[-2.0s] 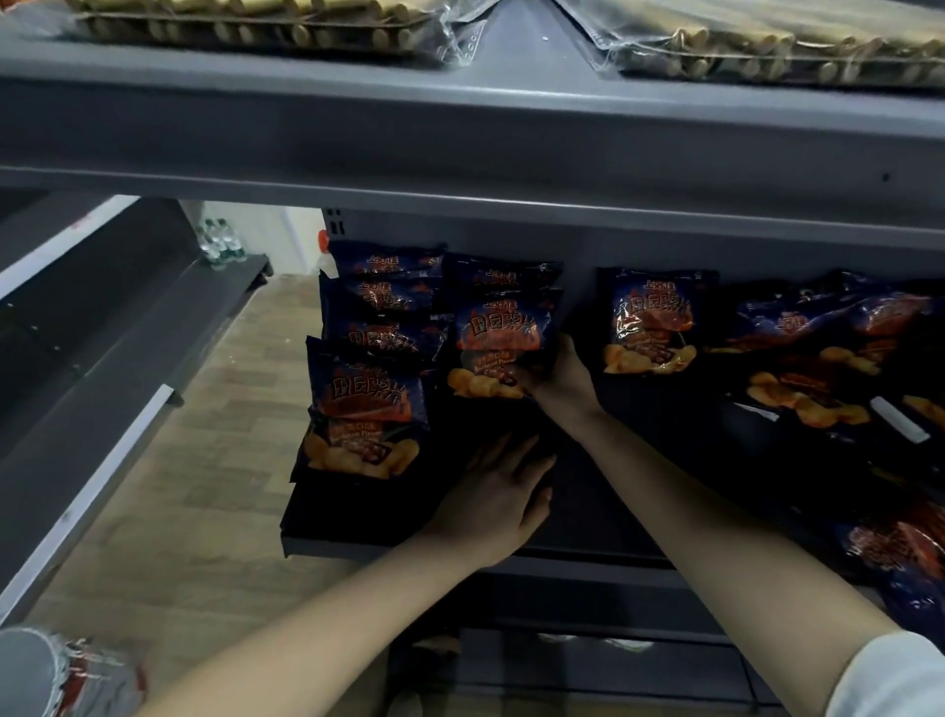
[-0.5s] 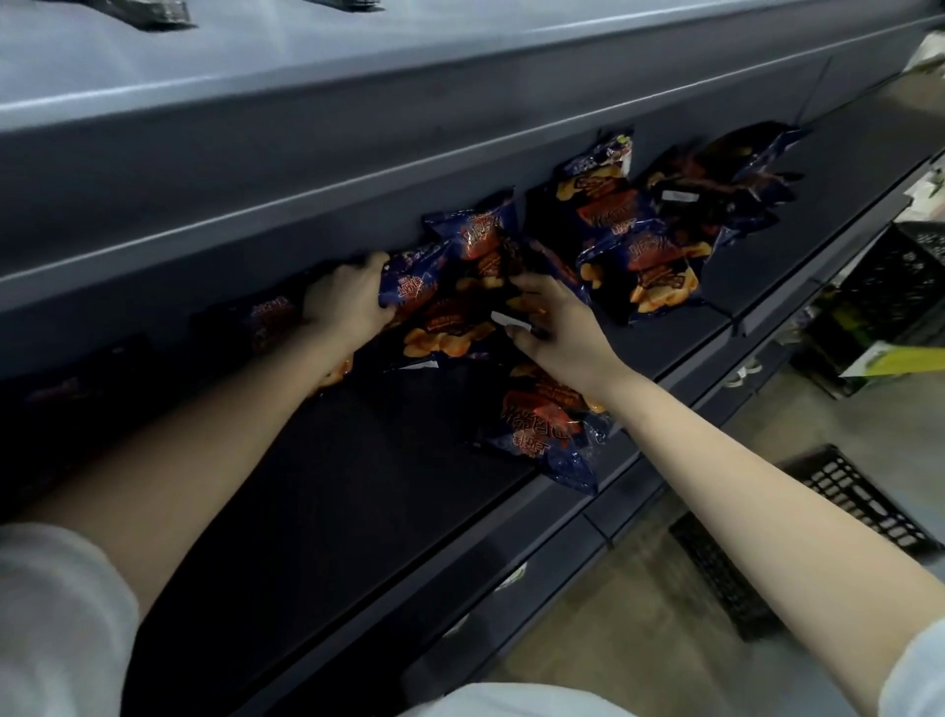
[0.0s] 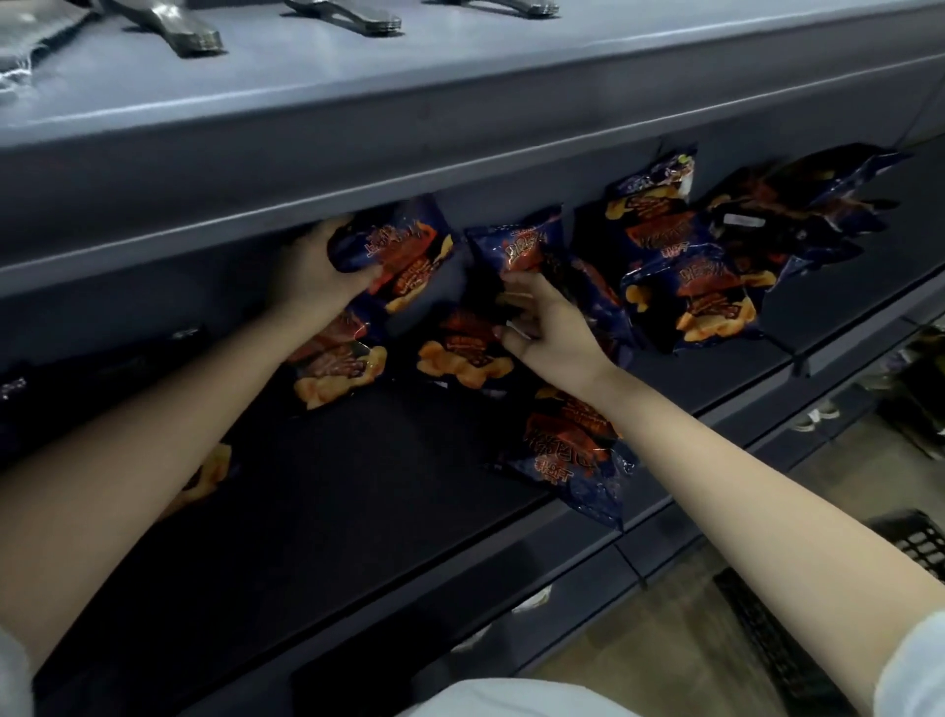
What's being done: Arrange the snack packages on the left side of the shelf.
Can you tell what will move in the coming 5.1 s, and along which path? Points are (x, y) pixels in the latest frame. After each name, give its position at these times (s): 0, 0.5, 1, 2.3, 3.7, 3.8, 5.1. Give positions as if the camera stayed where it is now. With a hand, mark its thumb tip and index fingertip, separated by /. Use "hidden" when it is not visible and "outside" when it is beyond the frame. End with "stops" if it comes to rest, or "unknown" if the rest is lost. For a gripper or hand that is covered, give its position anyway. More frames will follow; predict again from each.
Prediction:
blue and orange snack bag: (396, 256) (337, 442) (192, 597) (127, 502) hidden hidden (115, 458)
blue and orange snack bag: (569, 448) (569, 448) (569, 448) (569, 448) (606, 462) (612, 460) (165, 541)
right hand: (497, 331)/(499, 278) (361, 368)/(358, 344) (223, 566)/(194, 498) (181, 490)/(231, 418) (603, 440)/(602, 411) (613, 431)/(607, 405) (285, 411)/(250, 393)

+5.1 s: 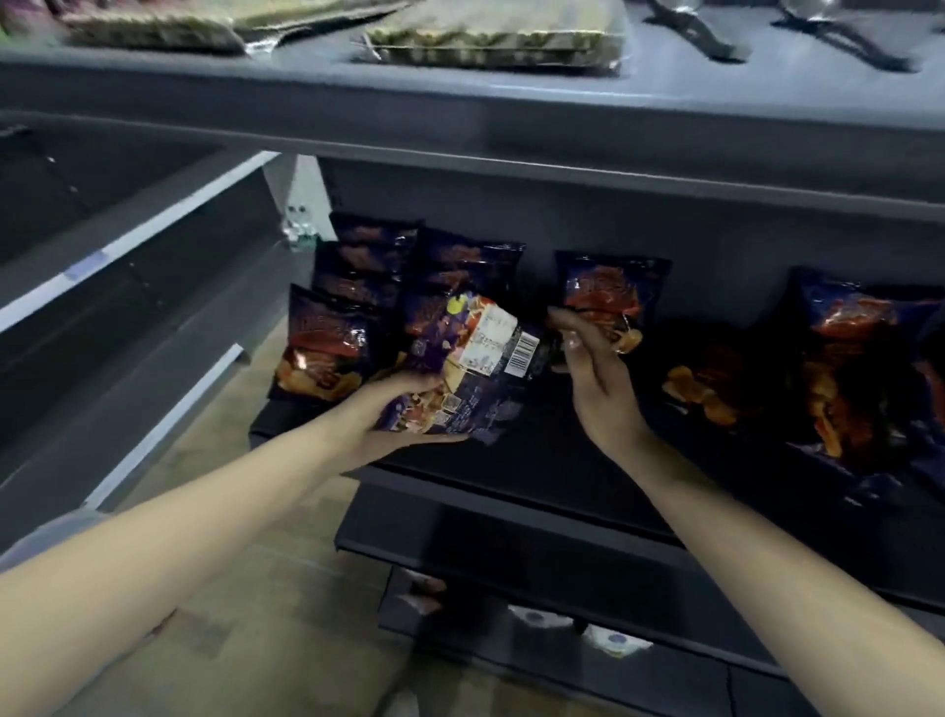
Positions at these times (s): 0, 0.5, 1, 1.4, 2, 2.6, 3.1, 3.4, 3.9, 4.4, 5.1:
blue and orange snack bag: (470, 367) (386, 385) (460, 316) (435, 337) (449, 380) (444, 374) (445, 377) (447, 378) (428, 371) stops
blue and orange snack bag: (834, 411) (834, 411) (834, 411) (834, 411) (834, 411) (834, 411) (834, 411) (834, 411) (834, 411) (834, 411) (853, 379)
left hand: (462, 383)/(463, 358) (325, 383)/(380, 392) (387, 344)/(397, 325) (417, 351)/(420, 312) (415, 392)/(385, 296) (407, 426)/(408, 336) (405, 415)/(409, 341) (413, 406)/(414, 325) (607, 410)/(615, 326) (787, 469)/(861, 421) (832, 380)/(860, 335)
right hand: (565, 334)/(545, 310) (447, 404)/(421, 342) (443, 359)/(446, 345) (442, 391)/(447, 375) (449, 404)/(470, 391) (438, 428)/(458, 349) (436, 415)/(460, 353) (435, 410)/(469, 346) (647, 416)/(671, 361) (870, 517)/(889, 458) (941, 447)/outside

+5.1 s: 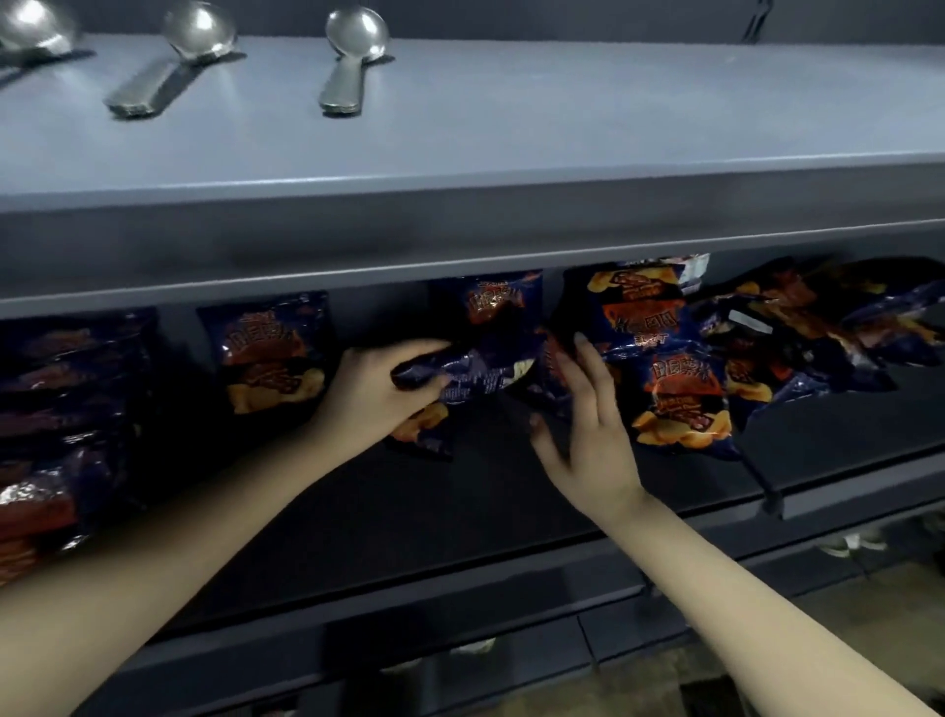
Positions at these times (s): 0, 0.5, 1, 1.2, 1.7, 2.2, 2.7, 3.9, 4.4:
blue and orange snack bag: (470, 370) (287, 374) (250, 394) (259, 388) (246, 444) (268, 400) (276, 390) (214, 397) (186, 378)
blue and orange snack bag: (267, 355) (267, 355) (267, 355) (267, 355) (267, 355) (267, 355) (267, 321) (200, 331) (209, 323)
left hand: (445, 380)/(450, 333) (212, 357)/(236, 350) (179, 441)/(233, 435) (119, 373)/(180, 376) (233, 460)/(223, 408) (254, 404)/(226, 368) (261, 404)/(236, 374) (246, 376)/(159, 348) (391, 400)/(353, 370)
right hand: (536, 410)/(559, 350) (414, 380)/(408, 315) (262, 445)/(269, 385) (305, 415)/(302, 362) (276, 432)/(295, 376) (293, 401)/(308, 377) (283, 397)/(306, 356) (327, 383)/(351, 322) (414, 436)/(454, 379)

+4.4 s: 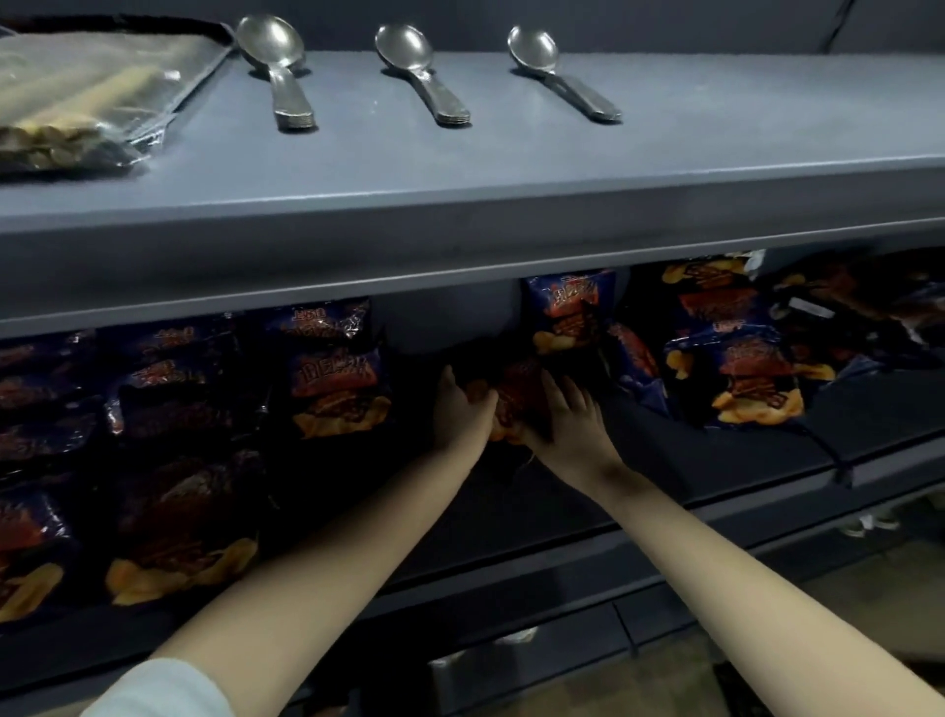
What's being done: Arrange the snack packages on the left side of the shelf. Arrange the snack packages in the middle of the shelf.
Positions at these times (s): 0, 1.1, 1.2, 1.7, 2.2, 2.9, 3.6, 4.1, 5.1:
blue and orange snack bag: (509, 402) (426, 391) (401, 398) (376, 430) (332, 427) (328, 428) (332, 420) (322, 409) (322, 409)
left hand: (492, 387)/(447, 361) (399, 383)/(379, 357) (378, 386)/(350, 360) (285, 472)/(251, 419) (277, 506)/(235, 441) (271, 501)/(239, 443) (260, 496)/(232, 434) (414, 438)/(396, 377) (755, 371)/(768, 325)
right hand: (514, 420)/(543, 367) (435, 407)/(436, 351) (414, 426)/(410, 366) (393, 448)/(398, 404) (354, 450)/(398, 383) (370, 455)/(396, 394) (387, 449)/(405, 382) (535, 415)/(524, 356) (863, 411)/(858, 365)

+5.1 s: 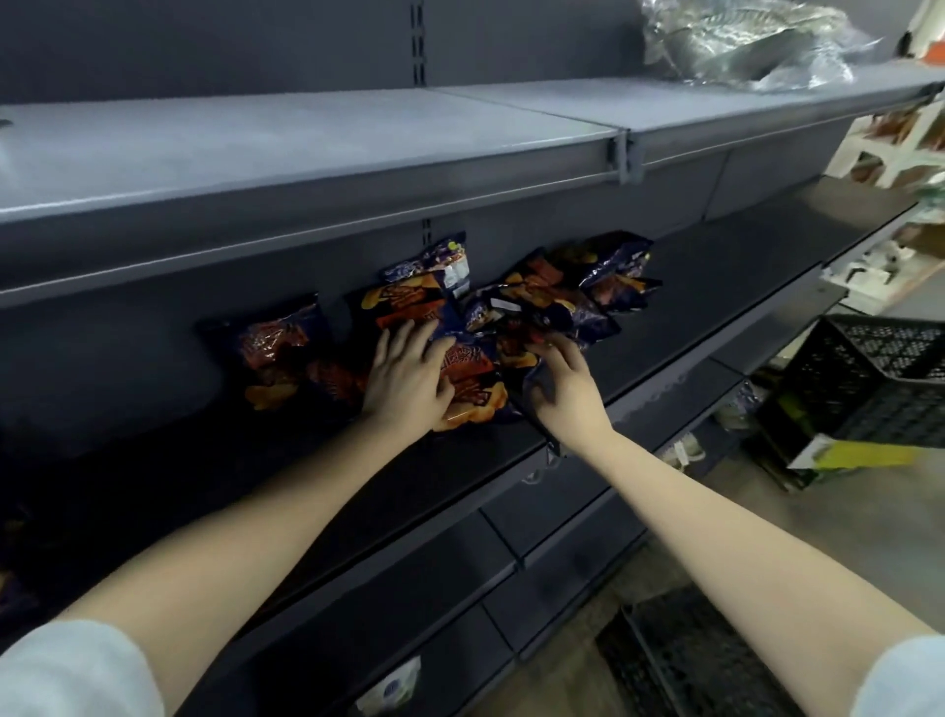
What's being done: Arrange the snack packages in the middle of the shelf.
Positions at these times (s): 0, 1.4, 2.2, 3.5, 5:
blue and orange snack bag: (569, 313) (605, 270) (281, 409) outside outside
left hand: (444, 377)/(447, 332) (476, 292)/(460, 274) (267, 425)/(236, 404) outside (281, 433)/(246, 382)
right hand: (540, 390)/(529, 350) (584, 279)/(573, 258) (336, 419)/(319, 335) outside/(28, 520) (317, 391)/(326, 352)

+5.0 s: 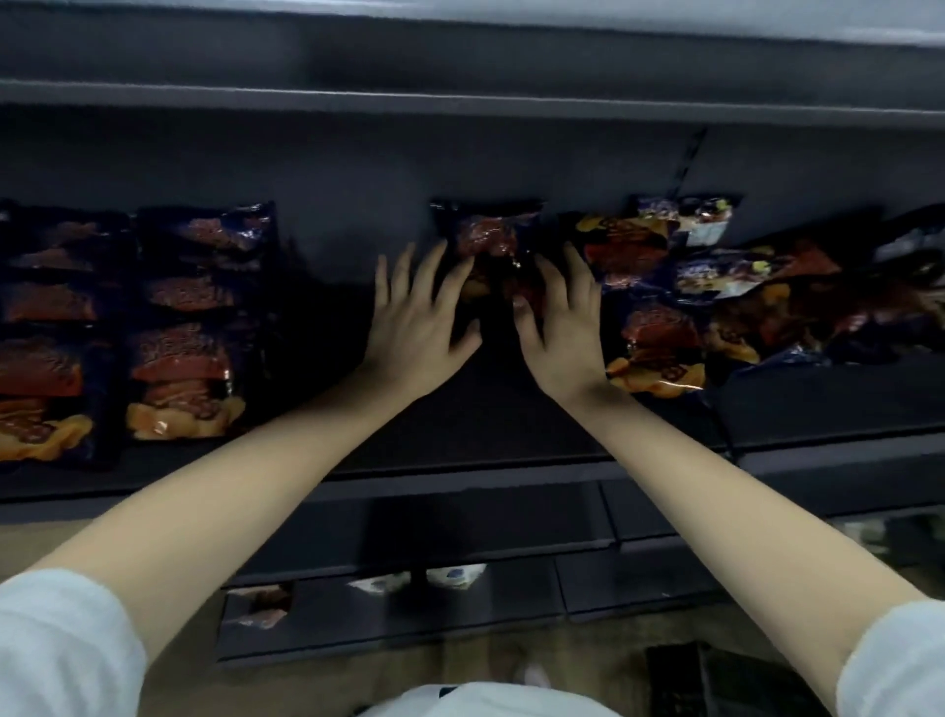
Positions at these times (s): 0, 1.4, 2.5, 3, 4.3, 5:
blue and orange snack bag: (657, 347) (670, 303) (370, 317) (377, 370) (357, 264) (332, 258)
left hand: (473, 326)/(458, 267) (642, 291)/(625, 248) (326, 300)/(334, 286) (337, 338)/(321, 311) (359, 333)/(324, 295) (347, 315)/(319, 296)
right hand: (517, 299)/(536, 265) (701, 293)/(761, 253) (391, 340)/(399, 297) (387, 397)/(401, 354) (382, 297)/(402, 263) (381, 281)/(389, 272)

